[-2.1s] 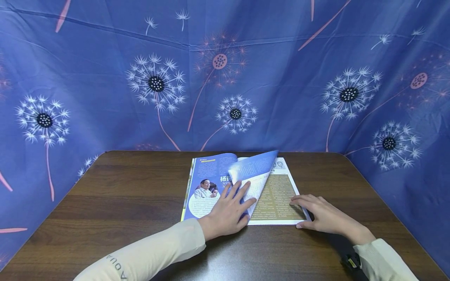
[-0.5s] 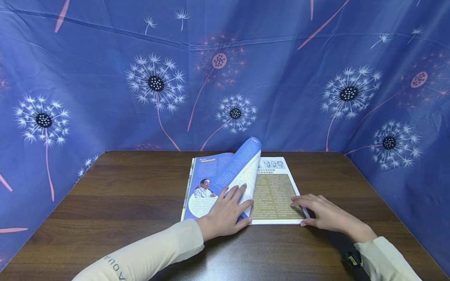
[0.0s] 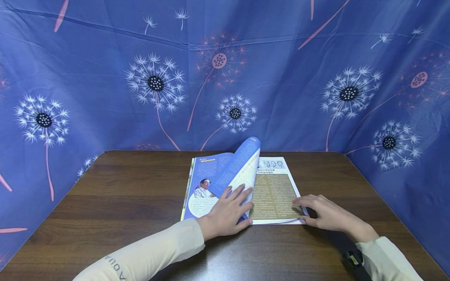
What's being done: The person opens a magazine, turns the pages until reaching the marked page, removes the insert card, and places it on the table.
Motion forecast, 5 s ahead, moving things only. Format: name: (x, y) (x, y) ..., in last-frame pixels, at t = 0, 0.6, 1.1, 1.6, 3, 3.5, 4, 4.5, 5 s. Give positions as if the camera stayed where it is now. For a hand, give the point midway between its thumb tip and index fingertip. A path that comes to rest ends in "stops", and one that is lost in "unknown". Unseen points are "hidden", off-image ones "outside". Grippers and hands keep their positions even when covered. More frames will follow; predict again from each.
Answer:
left hand: (258, 215) (254, 214) (258, 216) (257, 217) (255, 214) (254, 211) (254, 203) (259, 205) (258, 209)
right hand: (303, 215) (304, 210) (303, 206) (303, 203) (306, 190) (303, 195) (298, 206) (298, 213) (298, 214)

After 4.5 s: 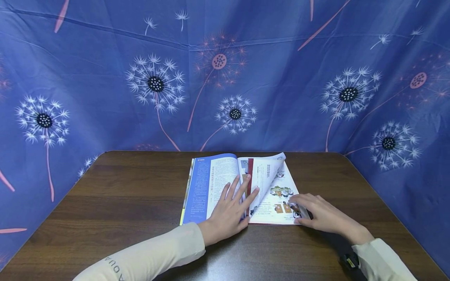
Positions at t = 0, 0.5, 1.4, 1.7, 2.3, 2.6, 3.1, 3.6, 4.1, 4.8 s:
left hand: (259, 205) (258, 210) (259, 214) (258, 214) (258, 215) stops

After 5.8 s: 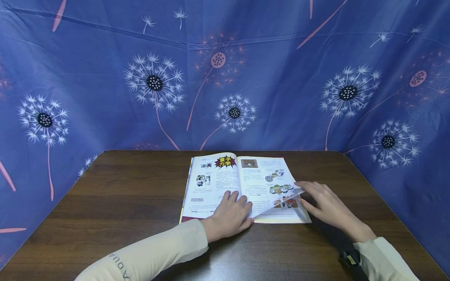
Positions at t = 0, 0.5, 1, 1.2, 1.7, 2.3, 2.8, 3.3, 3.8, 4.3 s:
red card with bear drawing: (288, 201) (288, 201) (288, 201) (288, 201) (288, 201) (288, 201) (288, 201) (288, 201) (288, 201) (269, 184)
left hand: (255, 215) (256, 210) (255, 203) (254, 202) (257, 203) (258, 211) (257, 211) (257, 214) stops
right hand: (304, 194) (304, 189) (299, 192) (298, 192) (294, 189) (290, 185) (287, 179) (285, 177) (282, 175) (281, 175)

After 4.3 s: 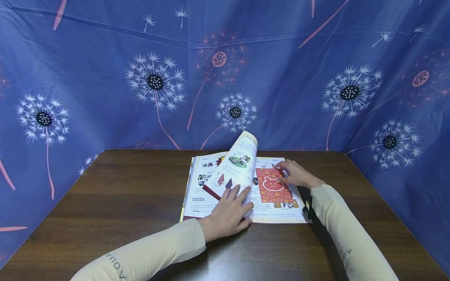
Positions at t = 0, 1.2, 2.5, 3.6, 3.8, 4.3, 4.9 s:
red card with bear drawing: (273, 185) (273, 184) (274, 182) (283, 180) (289, 182) (304, 185) (318, 189)
right hand: (282, 175) (281, 175) (284, 169) (292, 166) (298, 167) (315, 171) (328, 174)

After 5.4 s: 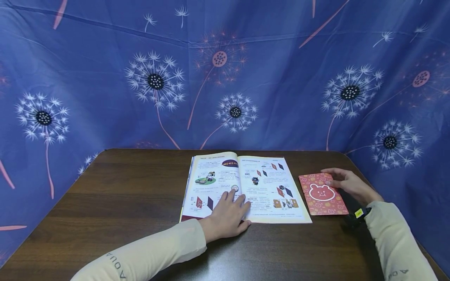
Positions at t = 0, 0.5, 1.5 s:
left hand: (255, 215) (255, 215) (247, 210)

